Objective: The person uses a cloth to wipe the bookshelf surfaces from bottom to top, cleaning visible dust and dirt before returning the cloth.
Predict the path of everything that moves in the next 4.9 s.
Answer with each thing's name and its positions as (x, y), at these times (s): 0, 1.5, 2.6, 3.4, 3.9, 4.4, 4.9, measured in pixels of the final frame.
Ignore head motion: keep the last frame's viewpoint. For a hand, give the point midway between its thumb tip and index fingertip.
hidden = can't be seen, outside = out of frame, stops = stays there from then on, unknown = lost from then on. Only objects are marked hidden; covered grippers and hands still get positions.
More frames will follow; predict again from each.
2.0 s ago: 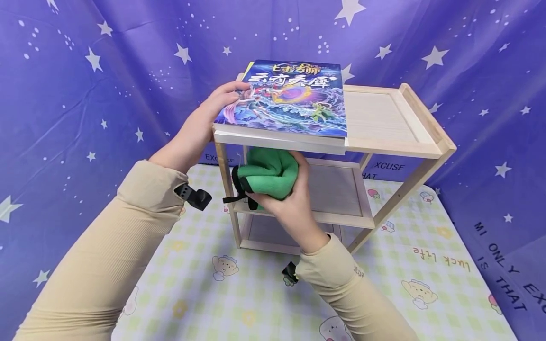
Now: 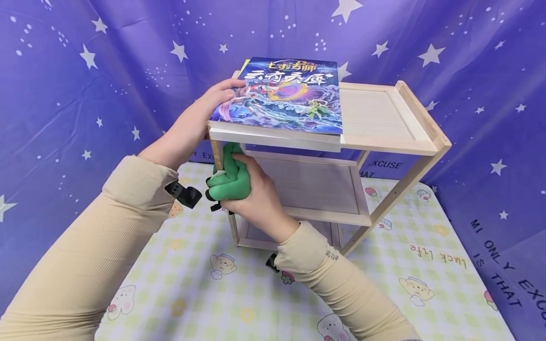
green cloth with black trim: (229, 178) (231, 187) (230, 173) (232, 185) (235, 188) stops
right hand: (234, 178) (233, 188) (230, 169) (234, 188) (238, 189) (247, 185) (245, 182)

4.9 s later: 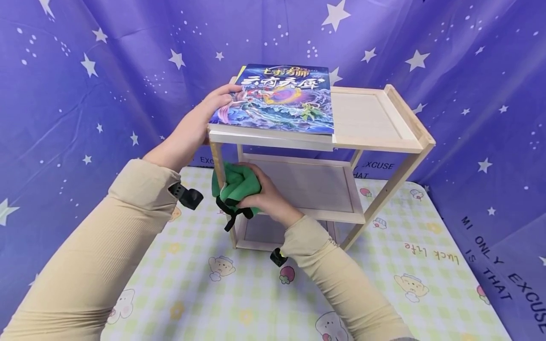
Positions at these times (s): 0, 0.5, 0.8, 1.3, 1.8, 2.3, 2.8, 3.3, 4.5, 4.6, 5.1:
green cloth with black trim: (236, 188) (235, 181) (235, 171) (234, 164) (231, 166) (222, 164) (218, 175) (222, 184) (232, 194) (233, 194) (244, 199)
right hand: (242, 183) (242, 177) (242, 168) (245, 166) (238, 153) (230, 155) (223, 168) (225, 183) (237, 195) (239, 195) (250, 200)

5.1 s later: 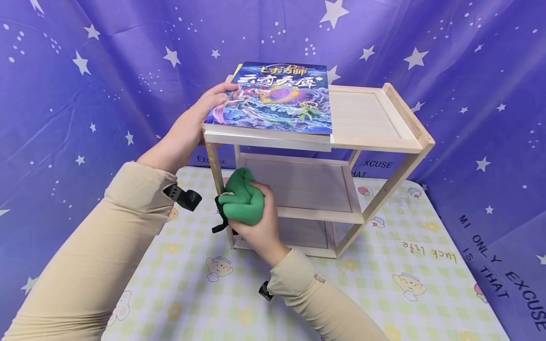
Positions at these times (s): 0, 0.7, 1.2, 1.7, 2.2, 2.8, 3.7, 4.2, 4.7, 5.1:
green cloth with black trim: (241, 200) (246, 222) (244, 238) (244, 238) (242, 229) (228, 225) (223, 217) (223, 217) (225, 222) (227, 229)
right hand: (247, 200) (252, 226) (251, 242) (250, 240) (248, 225) (232, 222) (222, 216) (226, 216) (229, 219) (231, 226)

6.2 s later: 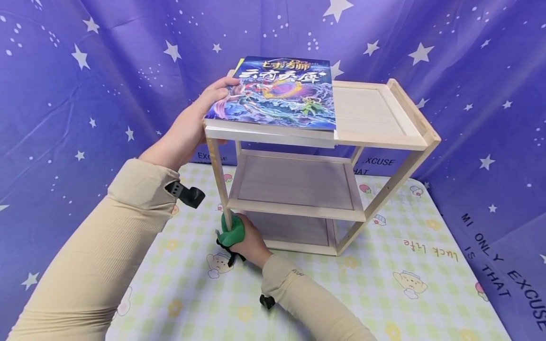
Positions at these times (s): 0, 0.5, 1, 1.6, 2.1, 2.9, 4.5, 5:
green cloth with black trim: (230, 231) (233, 228) (235, 223) (234, 219) (232, 217) (232, 221) (233, 224) (231, 220)
right hand: (237, 231) (241, 227) (241, 223) (248, 223) (247, 218) (246, 225) (248, 225) (250, 221)

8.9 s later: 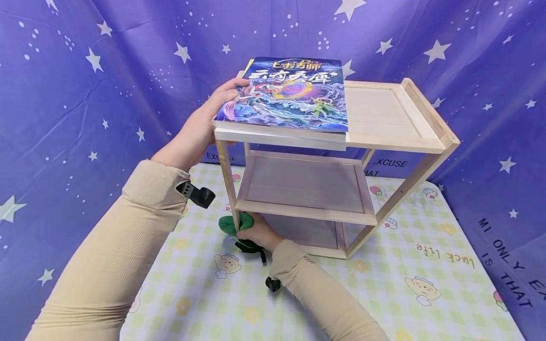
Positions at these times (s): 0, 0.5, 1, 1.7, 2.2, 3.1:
green cloth with black trim: (238, 228) (240, 229) (242, 230) (251, 232) (268, 237) (282, 273)
right hand: (243, 226) (245, 220) (252, 218) (265, 218) (278, 227) (291, 272)

